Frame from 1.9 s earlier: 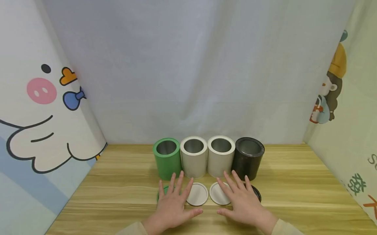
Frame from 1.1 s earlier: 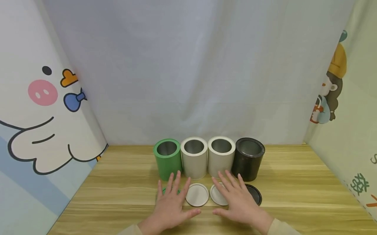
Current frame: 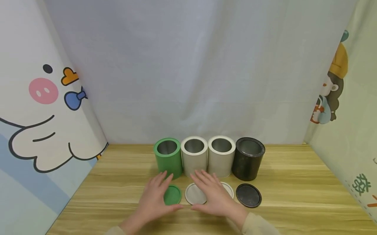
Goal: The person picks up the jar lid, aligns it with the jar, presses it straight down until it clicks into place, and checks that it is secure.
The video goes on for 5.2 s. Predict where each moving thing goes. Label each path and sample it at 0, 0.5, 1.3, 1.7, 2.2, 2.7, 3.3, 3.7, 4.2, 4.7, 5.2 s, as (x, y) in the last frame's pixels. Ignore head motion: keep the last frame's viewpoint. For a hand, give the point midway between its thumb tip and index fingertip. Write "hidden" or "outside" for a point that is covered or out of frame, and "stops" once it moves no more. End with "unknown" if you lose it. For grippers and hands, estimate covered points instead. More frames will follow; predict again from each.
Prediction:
left hand: (176, 185) (170, 186) (166, 187) (167, 189) (167, 191) (165, 192) (166, 192) (166, 192) (165, 191) (167, 190) (169, 186)
right hand: (189, 185) (184, 185) (178, 185) (175, 188) (173, 190) (173, 192) (172, 192) (173, 192) (173, 191) (176, 189) (179, 185)

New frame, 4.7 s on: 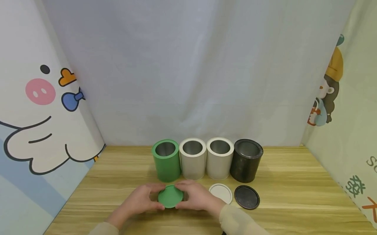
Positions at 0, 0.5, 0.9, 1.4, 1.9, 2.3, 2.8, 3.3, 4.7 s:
green jar lid: (170, 196) (173, 192) (174, 187) (174, 176) (173, 167) (170, 159) (168, 152) (166, 150) (165, 148)
left hand: (165, 192) (167, 188) (167, 183) (166, 174) (166, 165) (164, 158) (162, 152) (160, 149) (159, 147)
right hand: (174, 191) (177, 187) (178, 181) (179, 172) (178, 163) (176, 156) (175, 150) (173, 148) (171, 147)

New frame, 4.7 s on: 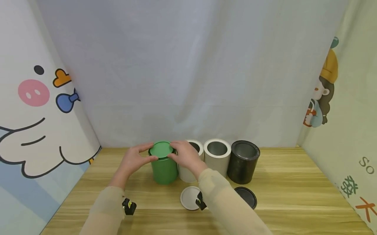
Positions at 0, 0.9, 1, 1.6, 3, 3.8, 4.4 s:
left hand: (156, 148) (156, 149) (156, 149) (157, 150) (157, 149) (155, 153) (154, 159)
right hand: (167, 148) (167, 150) (167, 150) (165, 148) (166, 151) (168, 154) (167, 158)

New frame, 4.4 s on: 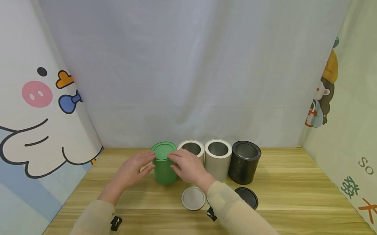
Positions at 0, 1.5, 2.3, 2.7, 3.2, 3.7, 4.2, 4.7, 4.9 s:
left hand: (155, 159) (156, 160) (164, 161) (173, 168) (182, 179) (185, 184) (188, 189) stops
right hand: (168, 158) (170, 158) (175, 161) (181, 166) (191, 173) (196, 180) (199, 186) (197, 190) (197, 190)

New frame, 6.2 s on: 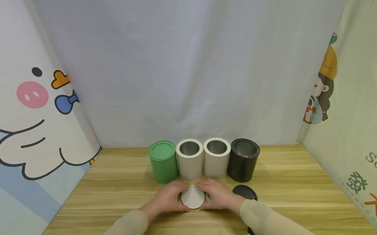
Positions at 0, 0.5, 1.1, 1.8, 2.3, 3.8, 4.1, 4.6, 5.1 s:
white jar lid: (193, 196) (193, 197) (193, 199) (194, 197) (195, 190) (193, 154) (192, 149) (190, 147) (189, 146)
left hand: (187, 193) (187, 195) (187, 195) (189, 192) (189, 186) (185, 154) (185, 149) (184, 146) (183, 145)
right hand: (195, 191) (194, 192) (195, 193) (196, 192) (198, 185) (198, 153) (197, 148) (195, 145) (194, 144)

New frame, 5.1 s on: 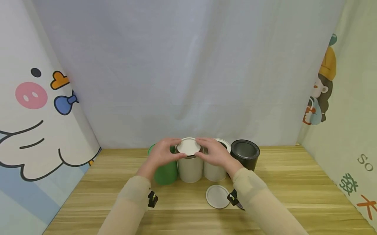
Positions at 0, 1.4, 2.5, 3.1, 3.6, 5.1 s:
left hand: (182, 146) (184, 148) (183, 148) (183, 147) (183, 147) (184, 158)
right hand: (193, 145) (193, 146) (191, 147) (191, 146) (192, 146) (195, 157)

